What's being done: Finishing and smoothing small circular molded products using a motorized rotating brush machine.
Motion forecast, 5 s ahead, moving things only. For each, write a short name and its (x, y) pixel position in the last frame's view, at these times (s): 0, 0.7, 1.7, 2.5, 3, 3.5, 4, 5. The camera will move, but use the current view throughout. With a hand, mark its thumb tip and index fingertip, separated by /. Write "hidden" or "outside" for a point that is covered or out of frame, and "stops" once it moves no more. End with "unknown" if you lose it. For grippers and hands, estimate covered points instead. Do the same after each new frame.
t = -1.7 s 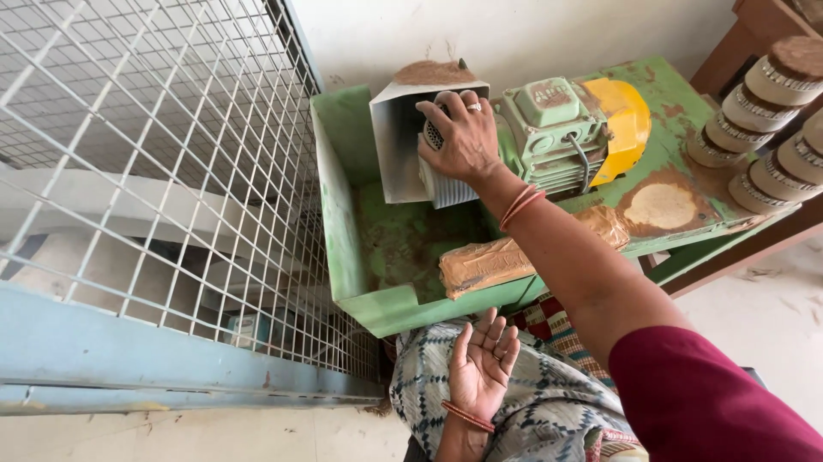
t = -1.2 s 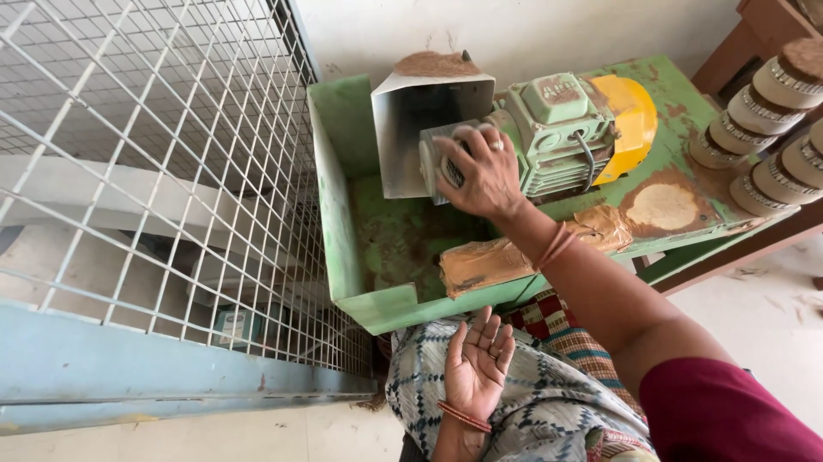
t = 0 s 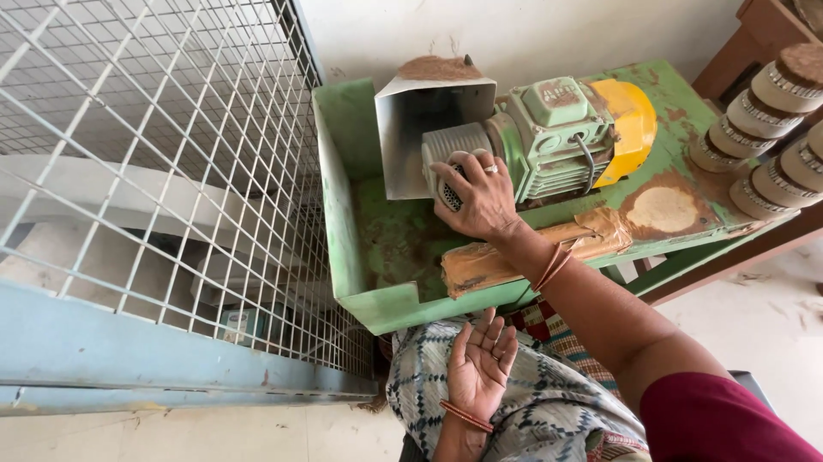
round brown fibre disc with white printed band: (458, 187) (459, 198) (447, 127) (459, 146) (449, 129) (444, 179) (458, 196) (439, 133)
right hand: (440, 201)/(434, 166) (444, 209)/(437, 176) (432, 138)/(431, 102) (443, 158)/(443, 122) (433, 141)/(432, 103) (431, 191)/(421, 159) (444, 209)/(432, 176) (422, 146)/(419, 110)

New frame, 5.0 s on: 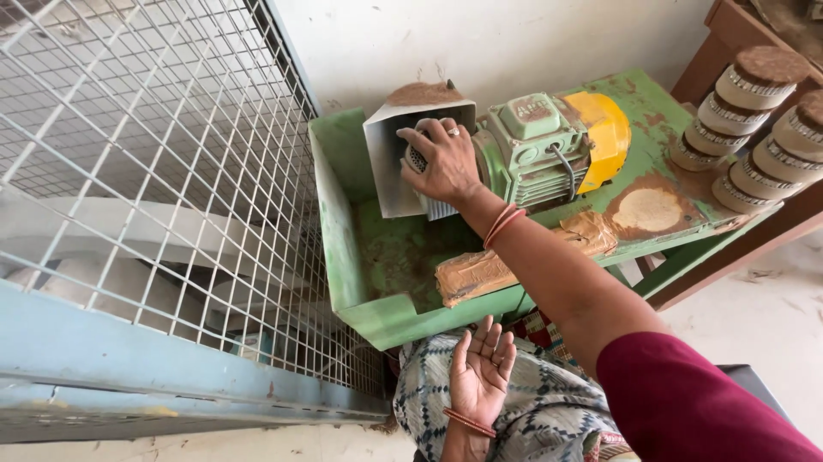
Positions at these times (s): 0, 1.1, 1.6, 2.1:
round brown fibre disc with white printed band: (422, 151) (464, 233) (488, 343) (569, 301)
left hand: (465, 335)/(488, 320) (469, 333)/(492, 319) (459, 335)/(485, 319) (491, 325)/(538, 306)
right hand: (407, 164)/(401, 132) (452, 230)/(445, 204) (496, 320)/(469, 305) (570, 319)/(557, 261)

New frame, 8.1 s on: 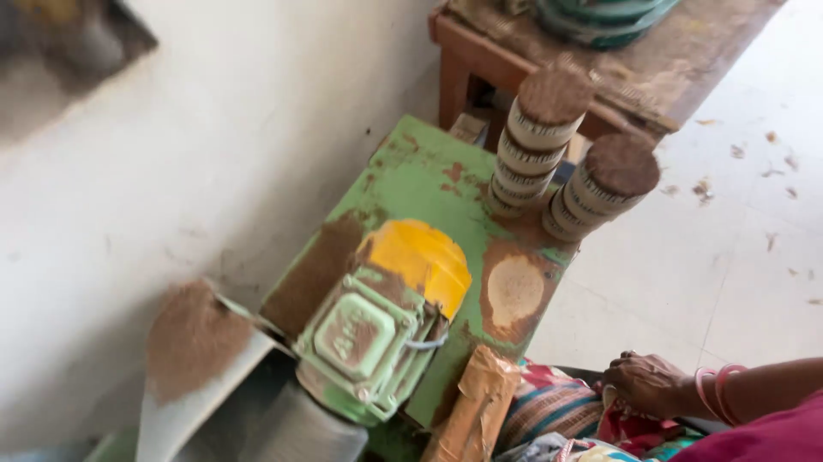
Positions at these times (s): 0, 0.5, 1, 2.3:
stack of round banded discs: (534, 145) (534, 145) (534, 145) (466, 22)
stack of round banded discs: (595, 191) (595, 191) (595, 191) (514, 36)
right hand: (619, 399)/(598, 384) (605, 389)/(613, 385) (569, 346)/(567, 341) (511, 117)/(506, 92)

